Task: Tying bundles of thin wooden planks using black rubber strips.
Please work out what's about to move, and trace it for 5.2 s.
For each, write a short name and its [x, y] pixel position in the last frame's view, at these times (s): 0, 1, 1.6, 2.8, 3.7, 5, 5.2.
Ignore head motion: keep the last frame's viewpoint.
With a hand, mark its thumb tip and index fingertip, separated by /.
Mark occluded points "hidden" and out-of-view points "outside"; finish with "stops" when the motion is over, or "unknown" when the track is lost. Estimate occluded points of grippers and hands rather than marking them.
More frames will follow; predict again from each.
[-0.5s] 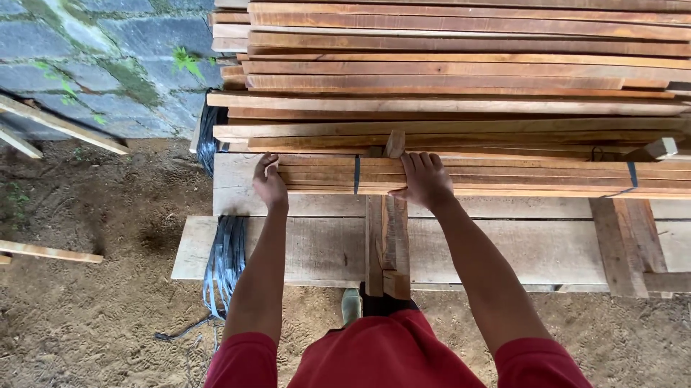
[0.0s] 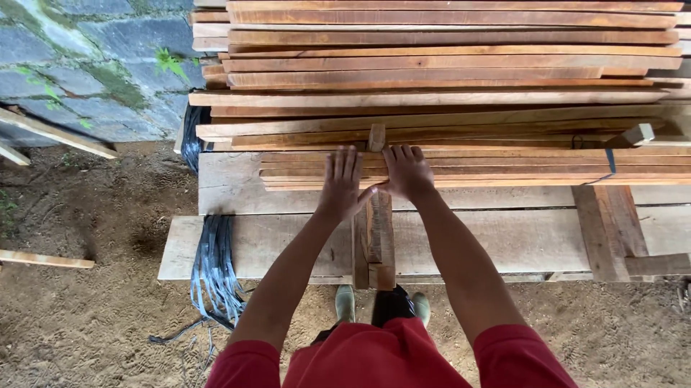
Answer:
strapped bundle of thin wooden planks: [494, 169] [484, 168] [495, 167] [500, 194] [497, 177] [491, 180] [487, 174]
left hand: [379, 187]/[361, 154] [445, 191]/[444, 145] [447, 186]/[445, 134] [455, 214]/[439, 181] [466, 195]/[467, 159] [411, 203]/[423, 165] [411, 187]/[417, 157]
right hand: [378, 189]/[387, 151] [530, 188]/[533, 152] [533, 182]/[543, 132] [543, 212]/[540, 179] [515, 197]/[538, 155] [568, 203]/[545, 162] [567, 192]/[549, 157]

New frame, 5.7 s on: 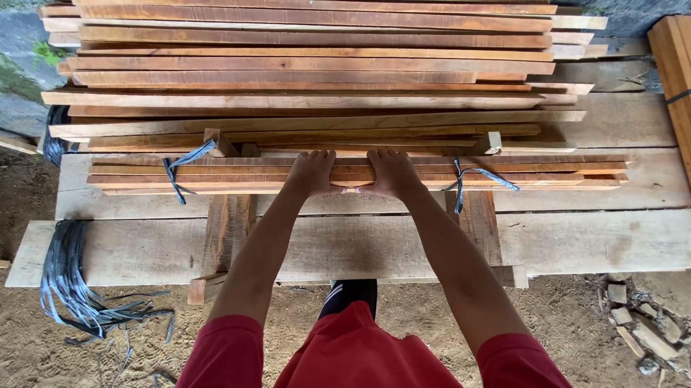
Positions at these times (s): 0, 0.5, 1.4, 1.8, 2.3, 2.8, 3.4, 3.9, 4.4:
strapped bundle of thin wooden planks: [356, 175] [355, 175] [356, 177] [357, 173] [364, 174] [365, 177] [349, 187] [353, 187] [351, 193]
left hand: [341, 191]/[330, 157] [340, 193]/[327, 161] [294, 189]/[278, 160] [293, 188]/[278, 160] [295, 194]/[279, 160] [296, 194]/[283, 161] [416, 208]/[414, 163] [436, 198]/[435, 171] [431, 204]/[428, 173]
right hand: [360, 191]/[370, 157] [357, 188]/[374, 159] [388, 189]/[409, 159] [388, 187]/[409, 156] [386, 187]/[407, 154] [390, 191]/[408, 158] [460, 212]/[448, 168] [522, 208]/[517, 171] [522, 206]/[520, 167]

